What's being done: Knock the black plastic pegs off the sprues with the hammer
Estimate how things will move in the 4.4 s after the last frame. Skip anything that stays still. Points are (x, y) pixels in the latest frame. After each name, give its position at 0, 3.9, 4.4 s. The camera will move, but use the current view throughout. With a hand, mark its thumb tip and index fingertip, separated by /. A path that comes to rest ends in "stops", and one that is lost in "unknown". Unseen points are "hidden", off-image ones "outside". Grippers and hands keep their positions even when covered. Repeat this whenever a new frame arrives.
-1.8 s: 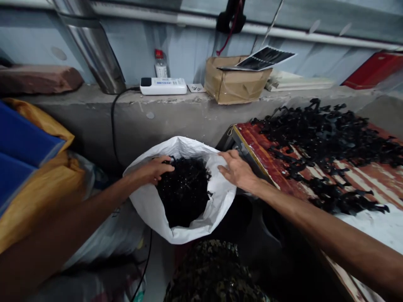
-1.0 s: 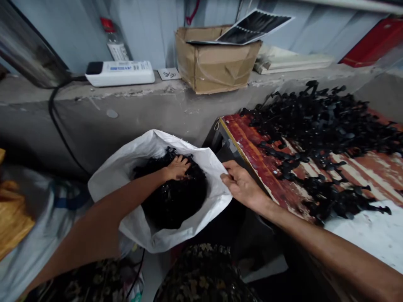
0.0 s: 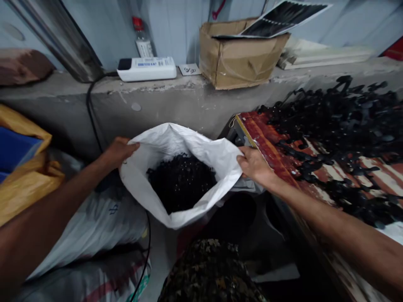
white woven sack: (180, 176) (226, 138) (226, 138)
large bunch of black plastic sprues: (343, 134) (369, 128) (396, 126)
right hand: (241, 163)/(233, 162) outside/(386, 108) outside/(383, 118)

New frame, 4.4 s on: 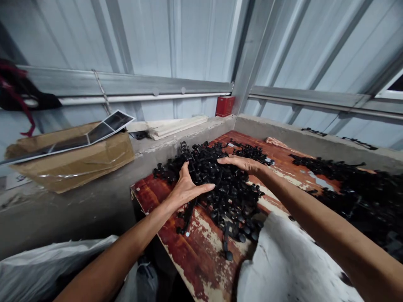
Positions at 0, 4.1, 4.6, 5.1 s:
white woven sack: (63, 273) (63, 273) (63, 273) outside
large bunch of black plastic sprues: (213, 178) outside outside outside
left hand: (214, 183)/(189, 160) outside unknown
right hand: (216, 160)/(216, 166) outside outside outside

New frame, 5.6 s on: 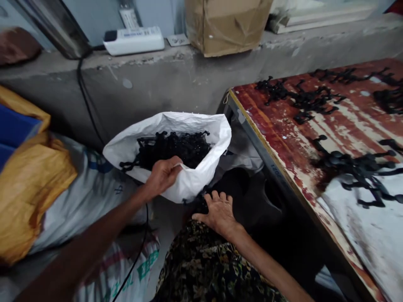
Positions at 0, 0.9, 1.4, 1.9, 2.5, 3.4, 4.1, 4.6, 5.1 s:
white woven sack: (169, 157) (166, 164) (171, 165) (170, 167) (176, 166) (218, 123) stops
handful of black plastic sprues: (205, 200) (237, 208) hidden hidden hidden hidden hidden hidden hidden
right hand: (193, 212)/(204, 199) (233, 209)/(218, 191) (208, 155)/(216, 146) (227, 155)/(225, 154) (230, 155)/(231, 150) (331, 169)/(360, 136) (379, 105)/(389, 94) outside outside

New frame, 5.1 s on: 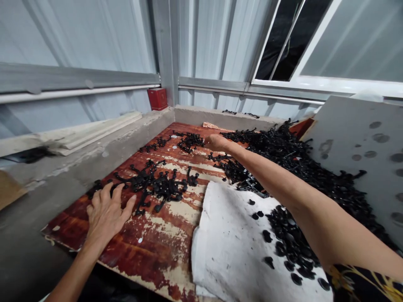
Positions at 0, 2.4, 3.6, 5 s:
medium bunch of black plastic sprues: (159, 185) (162, 186) (157, 183) (168, 180)
left hand: (130, 194)/(121, 185) (128, 201)/(124, 185) (168, 204)/(153, 181) (177, 200)/(150, 167)
right hand: (198, 145)/(198, 142) (157, 139)/(158, 136) (157, 166)/(159, 161) (159, 174)/(160, 167)

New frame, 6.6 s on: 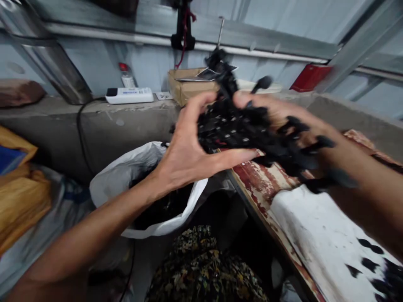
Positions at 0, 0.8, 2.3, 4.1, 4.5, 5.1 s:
medium bunch of black plastic sprues: (249, 130) (170, 176) hidden hidden hidden hidden
small bunch of black plastic sprues: hidden (262, 128) (253, 131) (215, 143) (159, 169) hidden
left hand: (254, 156)/(223, 98) (170, 183)/(178, 179) (230, 147)/(229, 126) (207, 153)/(214, 137) (165, 173)/(162, 165) (153, 210)/(157, 207)
right hand: (231, 98)/(219, 118) (276, 149)/(275, 148) (259, 121)/(262, 118) unknown

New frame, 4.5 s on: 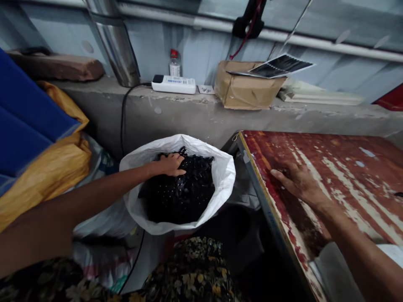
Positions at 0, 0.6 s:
left hand: (185, 169)/(183, 161) (165, 206)/(169, 203)

